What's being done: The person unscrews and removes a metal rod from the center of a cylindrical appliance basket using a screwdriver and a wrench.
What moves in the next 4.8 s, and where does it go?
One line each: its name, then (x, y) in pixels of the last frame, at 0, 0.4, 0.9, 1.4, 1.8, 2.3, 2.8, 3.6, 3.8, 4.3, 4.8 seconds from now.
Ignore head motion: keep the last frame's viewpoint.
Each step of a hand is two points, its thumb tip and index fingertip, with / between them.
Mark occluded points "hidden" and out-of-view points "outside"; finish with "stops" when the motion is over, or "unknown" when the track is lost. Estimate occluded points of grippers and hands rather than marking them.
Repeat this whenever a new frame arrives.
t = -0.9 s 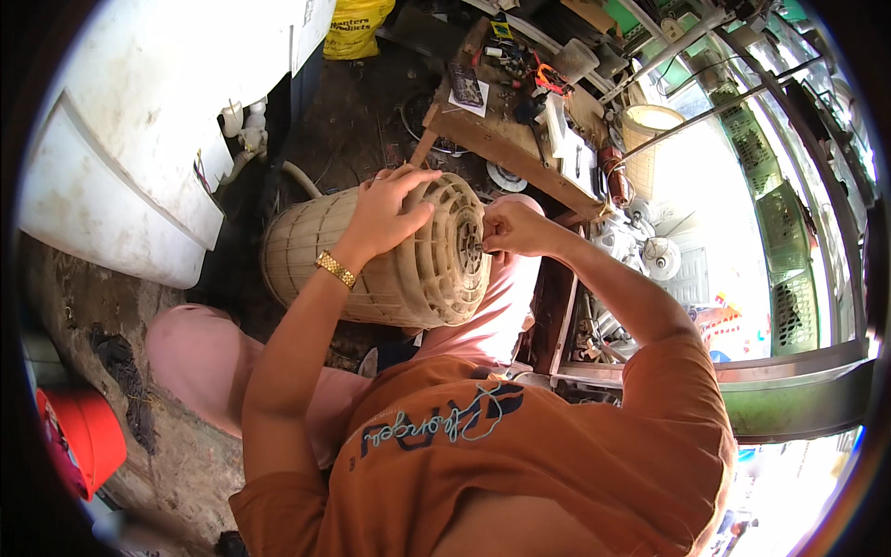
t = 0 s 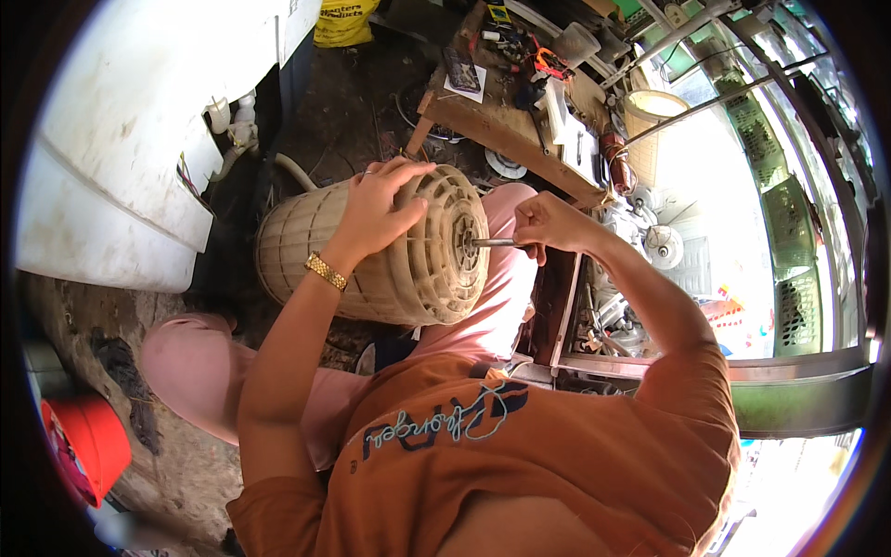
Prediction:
small piece of sandpaper: (526, 246) (512, 249) (526, 235) (539, 222) (509, 228) (515, 227) (513, 243) hidden hidden hidden hidden
right hand: (511, 237)/(525, 241) (498, 241)/(506, 244) (492, 248)/(502, 249) (556, 219)/(537, 212) (525, 222)/(508, 217) (523, 230)/(510, 216) (500, 249)/(505, 234) (489, 249)/(495, 240) (494, 249)/(502, 240) (485, 247)/(492, 242) (505, 247)/(514, 243)

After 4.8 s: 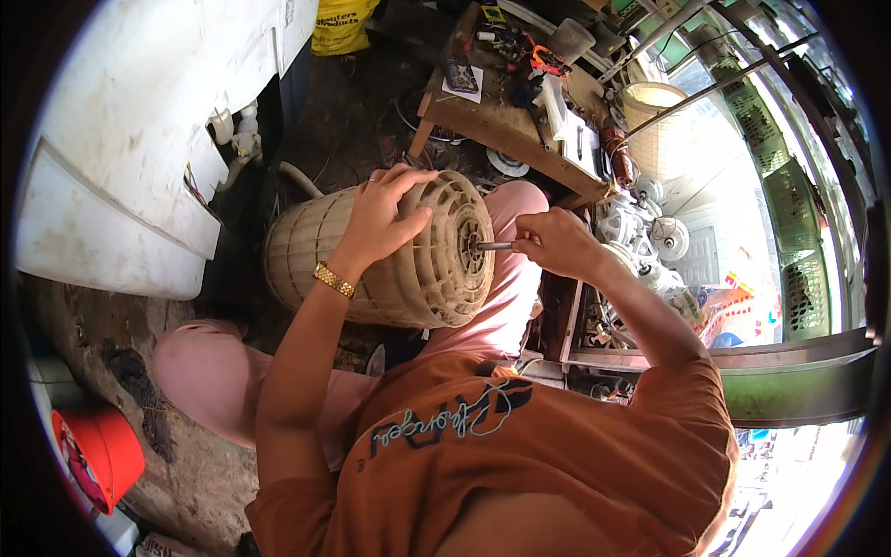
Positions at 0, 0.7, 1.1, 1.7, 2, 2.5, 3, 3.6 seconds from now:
small piece of sandpaper: hidden (521, 247) (518, 248) (520, 250) (506, 253) (527, 255) (508, 253) (544, 209)
left hand: (426, 212)/(432, 177) (426, 212)/(432, 177) (427, 212)/(433, 176) (419, 212)/(431, 177) (421, 214)/(432, 178) (427, 218)/(433, 186) (423, 216)/(434, 183) (422, 179)/(433, 157)
right hand: (509, 243)/(519, 240) (511, 244)/(518, 242) (508, 243)/(516, 243) (507, 246)/(516, 247) (497, 246)/(508, 251) (513, 247)/(525, 255) (490, 248)/(507, 255) (545, 210)/(544, 206)

